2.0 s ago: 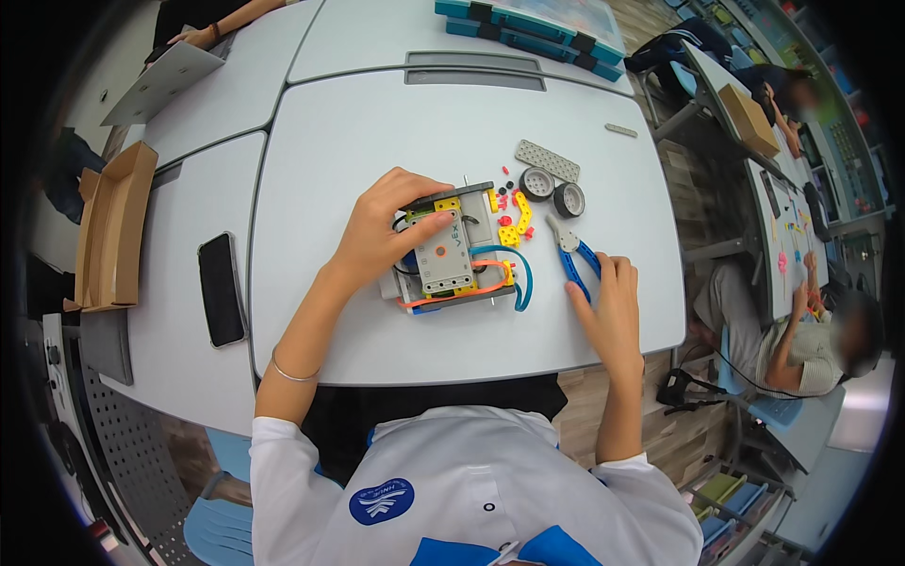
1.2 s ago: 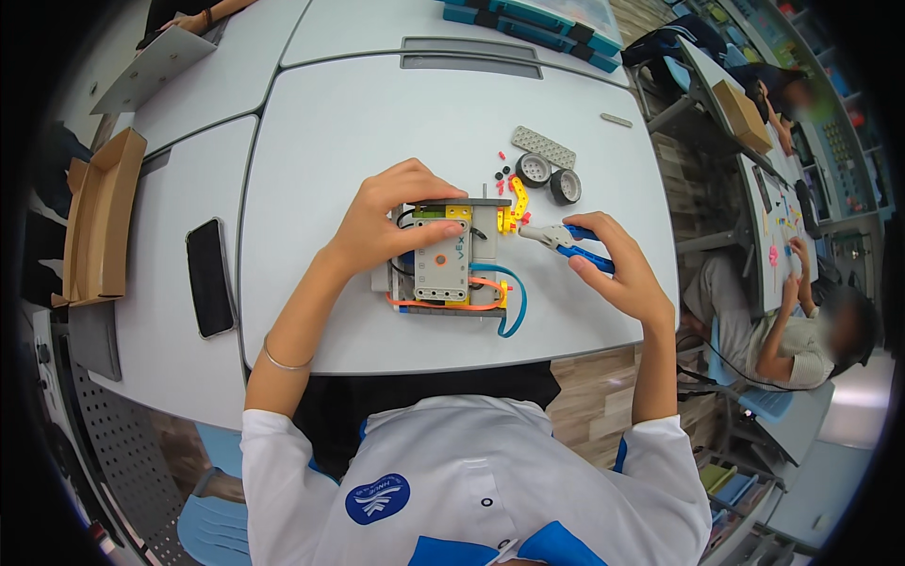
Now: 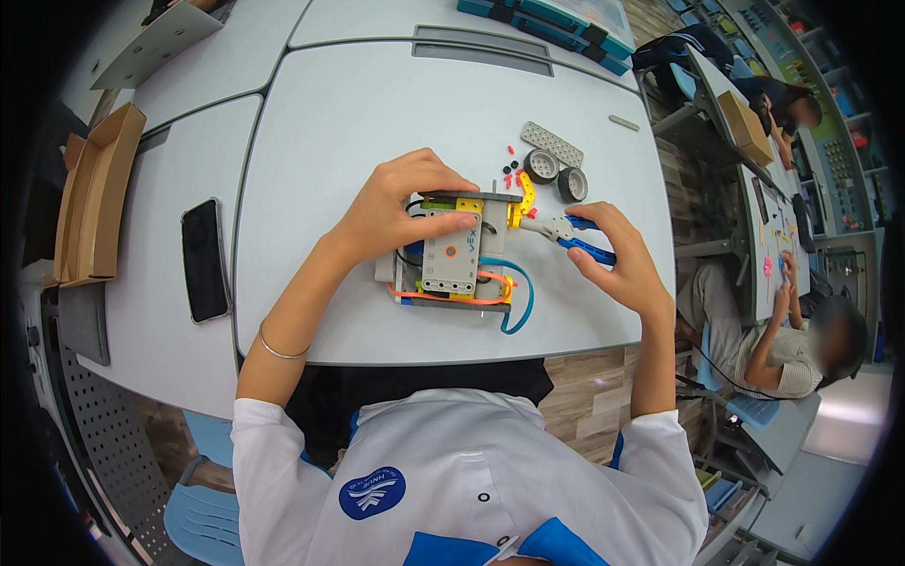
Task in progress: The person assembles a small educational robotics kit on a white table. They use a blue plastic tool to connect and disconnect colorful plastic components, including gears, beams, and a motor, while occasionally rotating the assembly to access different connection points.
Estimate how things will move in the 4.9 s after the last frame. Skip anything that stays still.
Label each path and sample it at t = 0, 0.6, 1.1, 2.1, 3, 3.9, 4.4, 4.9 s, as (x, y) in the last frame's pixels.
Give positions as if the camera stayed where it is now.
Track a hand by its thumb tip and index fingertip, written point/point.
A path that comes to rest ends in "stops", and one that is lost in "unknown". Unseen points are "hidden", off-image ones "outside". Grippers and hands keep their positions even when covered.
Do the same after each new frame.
grey robot assembly with motors and cables: (455, 252) (454, 256) (458, 268) (456, 269) (477, 250) (472, 241) (396, 241) (396, 245)
blue-handled grey pliers: (566, 233) (566, 246) (568, 256) (628, 237) stops
yellow corner connector: (515, 215) (517, 226) (520, 238) (520, 231) (501, 250) (537, 230) (544, 216) (544, 213)
yellow corner connector: (506, 289) (504, 298) (506, 310) (505, 315) hidden hidden hidden hidden
left hand: (465, 225)/(471, 194) (466, 232)/(474, 201) (474, 240)/(479, 213) (461, 231)/(467, 205) (495, 288)/(490, 212) (473, 266)/(467, 196) (429, 164)/(401, 177) (431, 174)/(395, 191)
right hand: (570, 254)/(574, 214) (566, 265)/(571, 242) (569, 274)/(569, 253) (508, 243)/(512, 211) (489, 273)/(501, 227) (524, 250)/(541, 211) (560, 221)/(520, 198) (565, 212)/(523, 205)

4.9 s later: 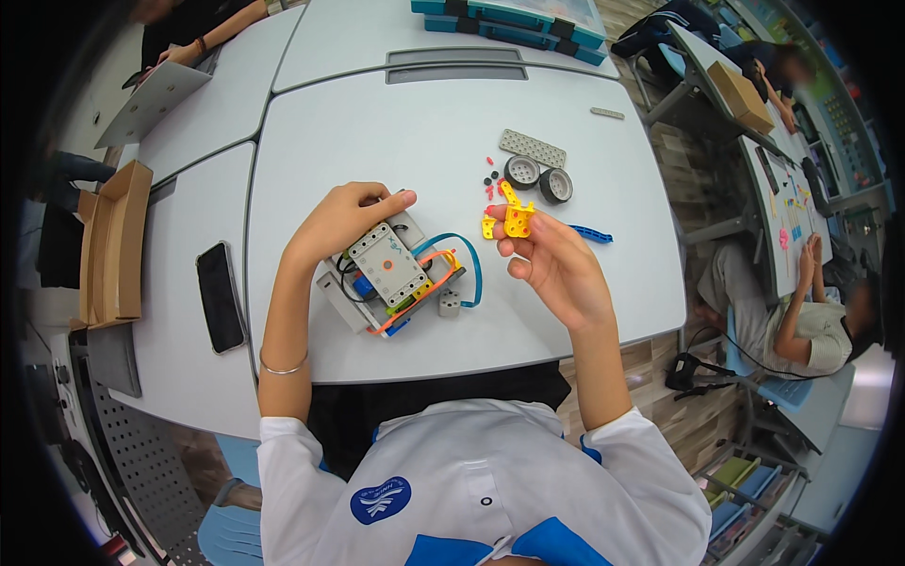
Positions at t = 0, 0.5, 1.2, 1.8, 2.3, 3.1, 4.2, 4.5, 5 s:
blue-handled grey pliers: (590, 233) (590, 233) (563, 238) (538, 239) (537, 247) (533, 270) (537, 245) (519, 253) (562, 251)
yellow corner connector: (518, 221) (522, 224) (485, 211) (484, 211) (489, 220) (486, 234) (435, 173) (446, 192) (483, 174)
left hand: (412, 198)/(385, 217) (520, 244)/(524, 232) (491, 227)/(504, 189) (487, 237)/(494, 191) (489, 247)/(499, 204) (476, 255)/(499, 216) (444, 187)/(451, 171) (479, 201)/(476, 205) (503, 192)/(492, 190)
right hand: (537, 217)/(497, 215) (526, 234)/(526, 203) (559, 260)/(572, 222) (542, 265)/(551, 215) (541, 271)/(551, 221) (524, 294)/(536, 253) (525, 254)/(551, 238) (509, 264)/(534, 256) (542, 265)/(562, 259)

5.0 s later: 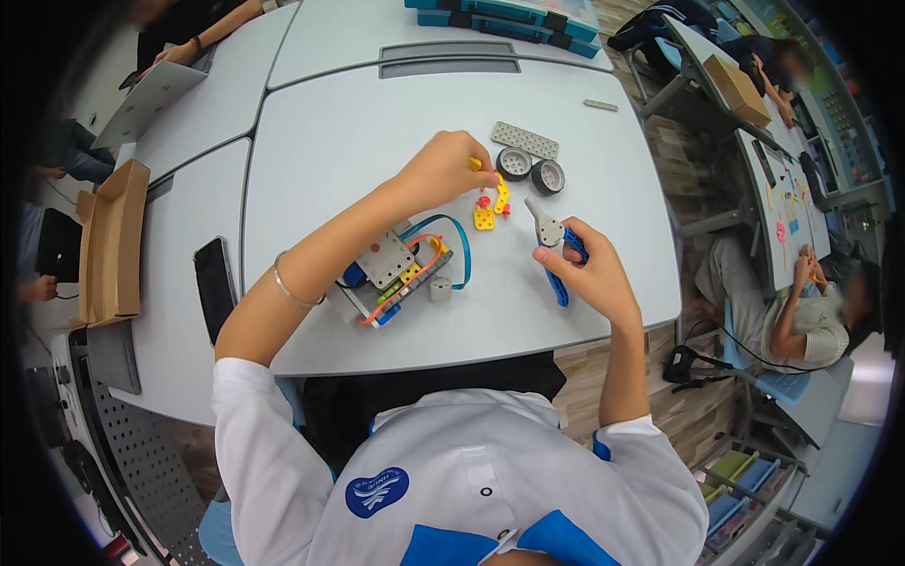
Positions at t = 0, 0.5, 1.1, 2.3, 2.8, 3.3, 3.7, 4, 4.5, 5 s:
blue-handled grey pliers: (553, 241) (536, 251) (525, 255) (533, 270) (535, 268) (546, 240) (535, 242) (536, 243) (553, 253) (549, 260)
yellow corner connector: (475, 166) (477, 170) (484, 195) (504, 211) (521, 203) (508, 197) stops
left hand: (495, 183)/(484, 181) (480, 160)/(506, 159) (480, 201)/(511, 190) (498, 217)/(528, 201) (487, 203)/(522, 185) (481, 192)/(497, 178) (490, 191)/(507, 177) (525, 193)/(520, 199) (502, 177)/(494, 176) (469, 162)/(471, 147)
right hand: (534, 255)/(555, 249) (527, 265)/(531, 226) (532, 257)/(493, 246) (548, 255)/(502, 267) (547, 258)/(506, 277) (538, 245)/(535, 262) (525, 251)/(525, 255) (526, 256)/(525, 248) (542, 266)/(542, 251) (534, 276)/(539, 259)

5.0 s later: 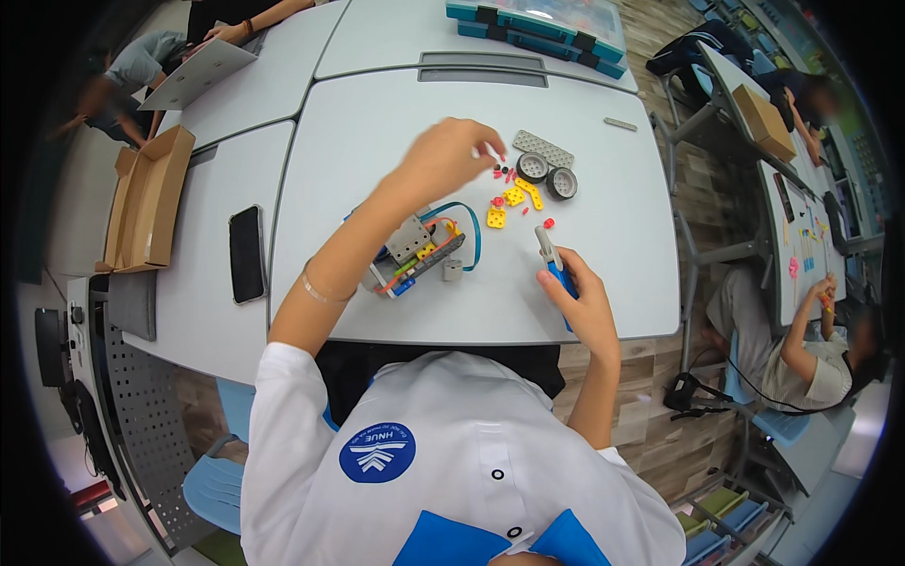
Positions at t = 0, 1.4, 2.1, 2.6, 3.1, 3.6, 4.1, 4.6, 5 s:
grey robot assembly with motors and cables: (413, 250) (449, 270) (438, 251) (443, 251) (440, 249) (432, 248) (433, 233) stops
blue-handled grey pliers: (554, 262) (534, 277) (505, 239) (501, 244) (518, 264) (572, 250) (556, 255) (560, 248) (567, 252)
yellow corner connector: hidden (492, 278) (482, 231) (472, 232) (486, 251) (544, 217) (525, 227) (536, 215) (515, 179)
left hand: (490, 165)/(494, 152) (417, 286)/(455, 210) (430, 219)/(420, 161) (481, 263)/(458, 204) (454, 233)/(437, 191) (452, 171)/(434, 192) (455, 170)/(433, 171) (528, 223)/(547, 196) (510, 190)/(518, 156)
right hand: (538, 274)/(546, 260) (499, 300)/(489, 264) (473, 250)/(485, 219) (466, 247)/(484, 221) (483, 262)/(499, 235) (540, 234)/(548, 222) (517, 244)/(530, 224) (529, 230)/(546, 201) (558, 224)/(543, 196)

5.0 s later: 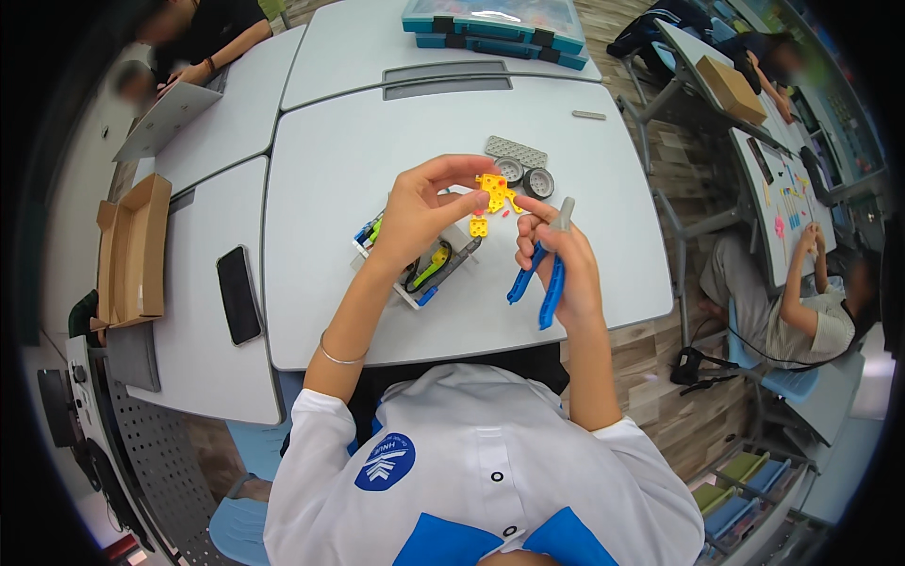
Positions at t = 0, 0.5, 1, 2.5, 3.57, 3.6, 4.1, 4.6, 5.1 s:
blue-handled grey pliers: (552, 252) (526, 247) (504, 247) (502, 282) (511, 263) (511, 262) (552, 267) (541, 271) (524, 268)
yellow corner connector: (491, 188) (471, 179) (479, 190) (384, 140) (466, 201) (468, 204) (483, 186) (490, 165) (483, 181)
left hand: (487, 200)/(491, 164) (468, 196)/(470, 167) (472, 203)/(480, 182) (385, 147)/(378, 128) (489, 208)/(494, 206) (497, 212)/(502, 213) (498, 211)/(480, 203) (493, 166)/(511, 166) (483, 188)/(499, 175)
right hand: (539, 226)/(520, 199) (513, 253)/(493, 216) (499, 255)/(469, 234) (503, 264)/(481, 298) (507, 251)/(475, 270) (506, 253)/(474, 272) (551, 255)/(515, 268) (540, 259)/(504, 269) (522, 258)/(483, 271)

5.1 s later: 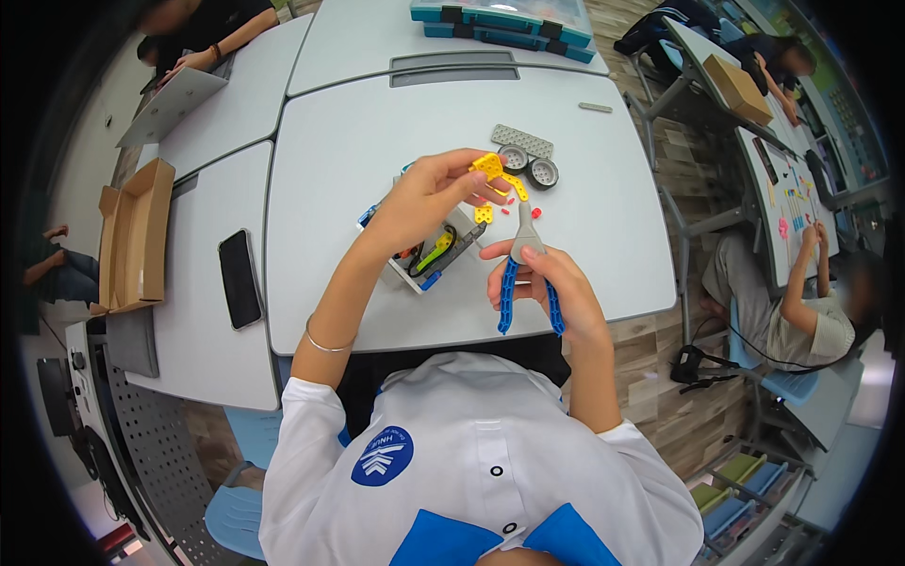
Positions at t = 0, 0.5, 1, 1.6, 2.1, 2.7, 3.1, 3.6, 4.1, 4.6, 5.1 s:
grey robot assembly with motors and cables: (427, 243) (427, 243) (427, 243) (427, 243) (419, 232) (415, 222) (420, 206) (428, 215) (429, 220) (427, 228) (428, 233)
blue-handled grey pliers: (527, 255) (545, 238) (544, 237) (545, 236) (518, 213) (523, 229) (515, 235) (552, 231) (508, 236) (530, 235) (548, 233)
yellow corner connector: (488, 167) (501, 199) (515, 226) (518, 229) (520, 222) (520, 222) (520, 222) (520, 222) hidden hidden hidden
left hand: (488, 174)/(504, 162) (498, 214)/(497, 200) (500, 236)/(503, 220) (484, 229)/(489, 192) (403, 197)/(396, 167) (399, 192)/(387, 169) (407, 181)/(403, 174) (417, 212)/(421, 164) (417, 224)/(427, 172) (426, 239)/(431, 187) (447, 256)/(452, 197)
right hand: (526, 244)/(486, 257) (536, 222)/(511, 226) (523, 228)/(514, 224) (526, 235)/(525, 229) (517, 232)/(529, 228) (509, 238)/(526, 238) (496, 243)/(516, 226) (509, 231)/(522, 209) (462, 256)/(490, 212) (477, 265)/(498, 223) (500, 265)/(533, 240)

